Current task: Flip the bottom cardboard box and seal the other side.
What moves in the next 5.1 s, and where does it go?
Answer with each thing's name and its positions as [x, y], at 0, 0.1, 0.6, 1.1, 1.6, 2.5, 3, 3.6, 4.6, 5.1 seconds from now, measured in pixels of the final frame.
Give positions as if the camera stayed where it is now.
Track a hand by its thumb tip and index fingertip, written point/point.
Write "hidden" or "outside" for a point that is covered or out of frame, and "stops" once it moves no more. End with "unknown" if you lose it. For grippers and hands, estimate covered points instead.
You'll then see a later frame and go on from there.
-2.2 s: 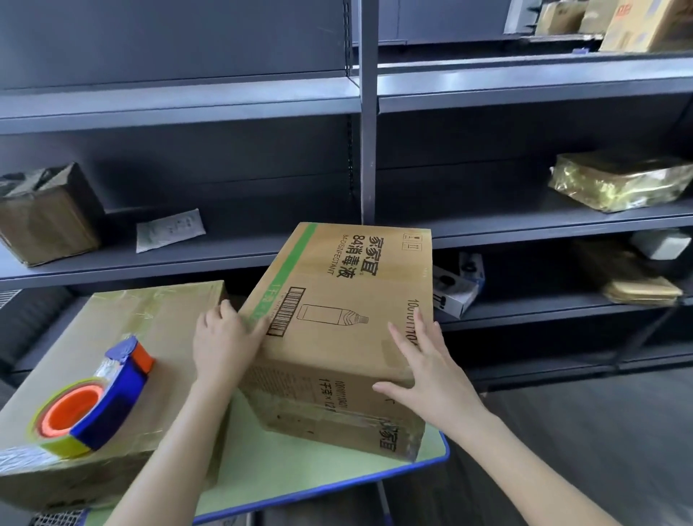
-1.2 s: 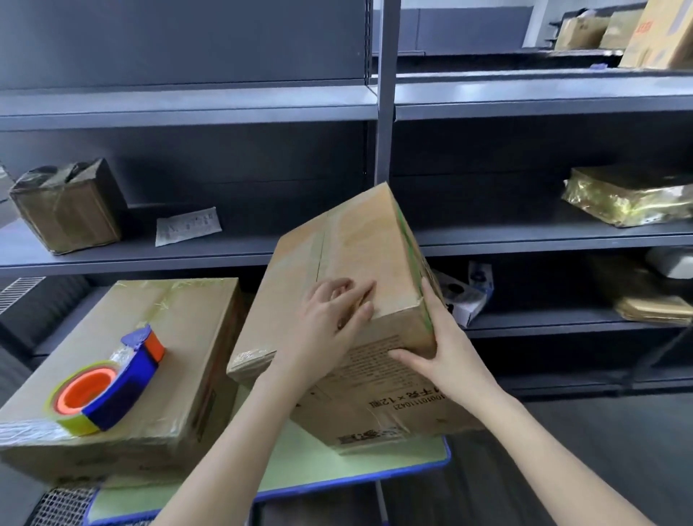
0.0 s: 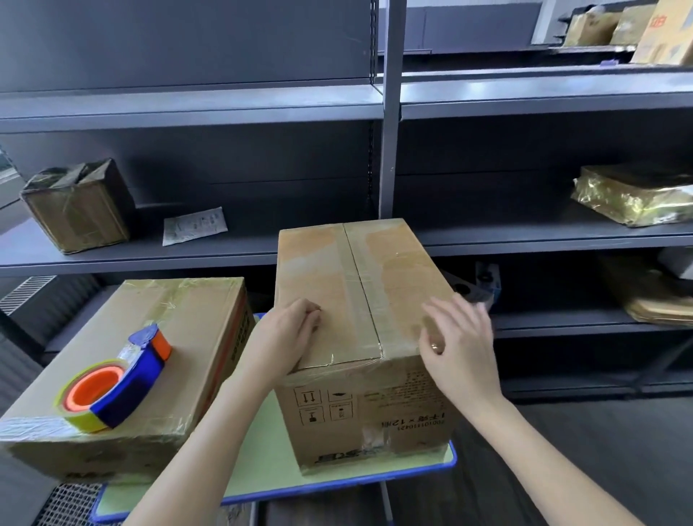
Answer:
large cardboard box with green stripe: [366, 336] [366, 337] [365, 348] [367, 349] [356, 362] [352, 352] [361, 351] [369, 348] stops
blue and orange tape dispenser: [115, 382] [115, 382] [115, 382] [115, 382] [115, 382] [115, 382] [115, 382] [115, 382] [107, 376] [115, 363]
left hand: [316, 312]/[316, 311] [306, 315]/[306, 319] [356, 363]/[339, 341] [324, 311]/[326, 287] [327, 315]/[327, 296] [376, 321]/[348, 325] [268, 307]/[251, 287] [252, 306]/[249, 315] [140, 343]/[137, 341] [125, 366]/[114, 370]
right hand: [421, 326]/[422, 302] [377, 334]/[384, 306] [408, 335]/[391, 327] [324, 362]/[352, 316] [320, 425]/[332, 332] [436, 366]/[412, 296] [361, 303]/[366, 275] [319, 309]/[327, 279] [188, 337]/[192, 318] [172, 344]/[180, 338]

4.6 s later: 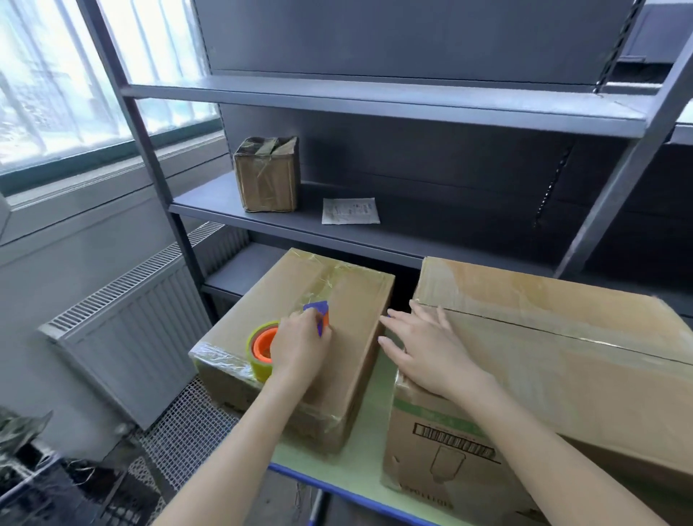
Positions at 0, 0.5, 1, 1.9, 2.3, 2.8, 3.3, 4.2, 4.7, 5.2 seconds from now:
blue and orange tape dispenser: [288, 338] [292, 328] [373, 260] [542, 298] [528, 298] [491, 289] [535, 275] [568, 305] [571, 313] [566, 314]
left hand: [324, 319]/[318, 315] [303, 334]/[294, 335] [373, 290]/[368, 274] [521, 252]/[536, 239] [495, 268]/[496, 276] [439, 259]/[447, 263] [408, 235]/[410, 252] [388, 282]/[385, 284] [392, 296]/[392, 297] [402, 304]/[391, 293]
right hand: [380, 333]/[377, 312] [362, 334]/[360, 327] [366, 287]/[373, 291] [524, 337]/[560, 293] [523, 338]/[546, 286] [495, 313]/[518, 270] [565, 282]/[562, 258] [570, 281]/[533, 242] [578, 290]/[536, 251] [569, 296]/[534, 254]

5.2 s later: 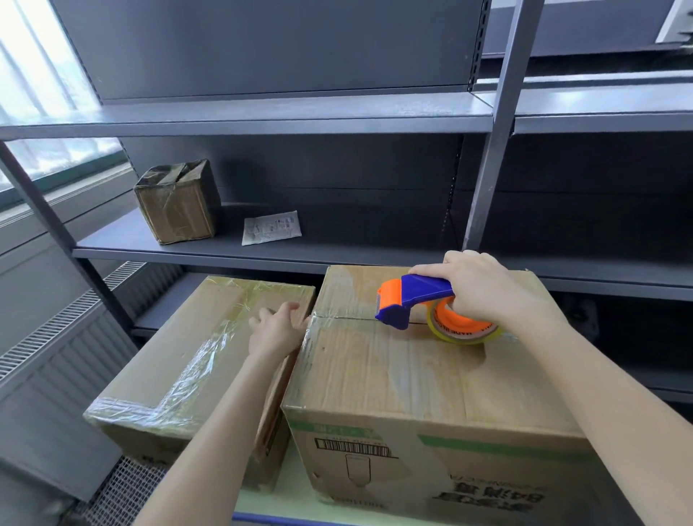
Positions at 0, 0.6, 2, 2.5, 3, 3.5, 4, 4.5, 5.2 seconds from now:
blue and orange tape dispenser: [435, 304] [439, 306] [522, 307] [563, 316] [550, 318] [536, 325] [617, 340] [692, 351] [671, 361]
left hand: [305, 318]/[297, 309] [309, 316]/[304, 311] [395, 341]/[364, 297] [420, 338]/[384, 293] [498, 363]/[450, 302] [485, 374]/[429, 301] [546, 373]/[496, 309] [563, 383]/[508, 310] [557, 339]/[548, 348]
right hand: [438, 286]/[404, 252] [435, 283]/[403, 247] [514, 281]/[466, 255] [550, 291]/[500, 264] [528, 294]/[488, 262] [518, 297]/[473, 269] [602, 315]/[558, 276] outside/[625, 285] [642, 330]/[589, 301]

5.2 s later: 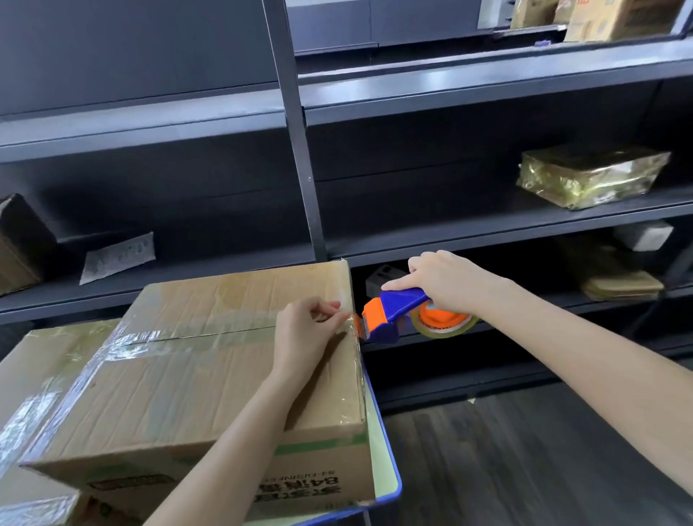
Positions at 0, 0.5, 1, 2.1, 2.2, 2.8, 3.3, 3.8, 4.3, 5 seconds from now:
large cardboard box with green stripe: [222, 401] [222, 401] [222, 401] [222, 409] [222, 411] [225, 414] [248, 411] [224, 407] [272, 377] [272, 377]
blue and orange tape dispenser: [417, 309] [407, 306] [416, 298] [257, 302] [246, 307] [246, 307] [246, 307] [246, 307] [246, 307] [217, 265]
left hand: [346, 312]/[338, 322] [345, 296]/[346, 321] [379, 326]/[370, 333] [145, 353]/[152, 328] [144, 355]/[152, 329] [144, 392]/[145, 357] [162, 373]/[178, 336] [170, 399]/[171, 353] [184, 325]/[180, 313] [194, 292]/[200, 282]
right hand: [411, 285]/[371, 270] [400, 288]/[365, 282] [412, 280]/[395, 261] [271, 344]/[265, 293] [225, 371]/[230, 319] [151, 480]/[174, 384] outside/[146, 400] [189, 511]/[166, 422] [243, 363]/[252, 354] [235, 267]/[220, 244]

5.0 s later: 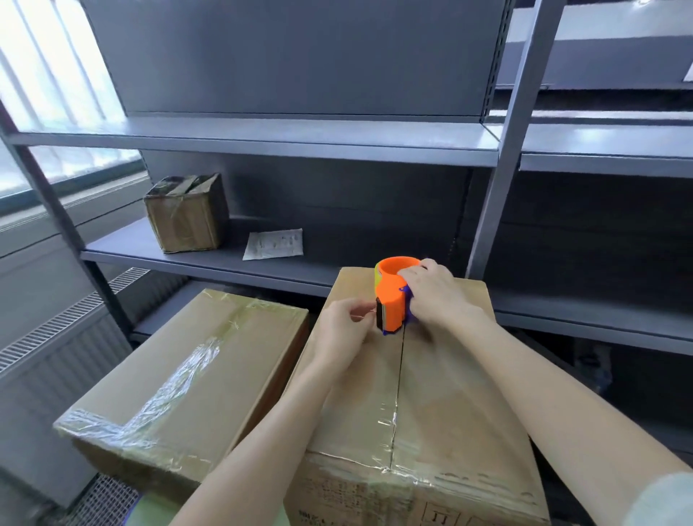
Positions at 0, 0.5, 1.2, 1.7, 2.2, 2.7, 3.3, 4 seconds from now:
blue and orange tape dispenser: [396, 291] [403, 308] [363, 424] [371, 459] [463, 478] [474, 489] [485, 519] [440, 486]
left hand: [372, 311]/[378, 303] [362, 305]/[367, 314] [302, 365]/[299, 395] [224, 399]/[217, 423] [231, 406]/[223, 427] [228, 396]/[223, 420] [286, 447]/[280, 473] [322, 455]/[311, 405]
right hand: [410, 297]/[398, 269] [425, 306]/[428, 300] [359, 433]/[348, 345] [367, 468]/[330, 366] [443, 482]/[399, 384] [446, 503]/[409, 384] [427, 520]/[400, 392] [391, 479]/[366, 387]

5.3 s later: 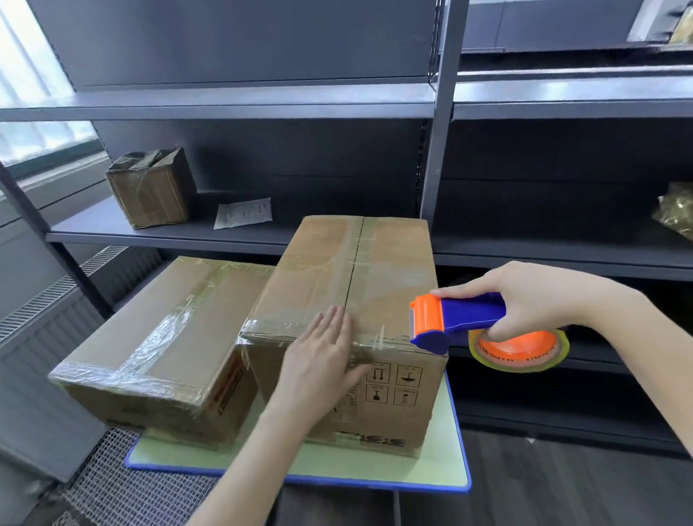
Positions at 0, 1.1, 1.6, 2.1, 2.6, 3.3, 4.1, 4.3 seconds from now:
large cardboard box with green stripe: [349, 334] [349, 334] [349, 334] [349, 334] [349, 334] [314, 319] [309, 325] [309, 325]
blue and orange tape dispenser: [487, 328] [523, 356] [492, 370] [498, 365] [368, 253] [370, 275] stops
left hand: [380, 355]/[351, 293] [343, 345]/[333, 308] [412, 379]/[408, 324] [400, 375]/[412, 334] [394, 365]/[396, 339] [333, 360]/[341, 327] [223, 318]/[216, 341] [221, 328]/[219, 340]
right hand: [475, 330]/[419, 290] [519, 358]/[461, 311] [468, 376]/[428, 333] [469, 361]/[439, 328] [370, 261]/[358, 227] [395, 345]/[406, 315] [397, 347]/[393, 370] [398, 355]/[391, 367]

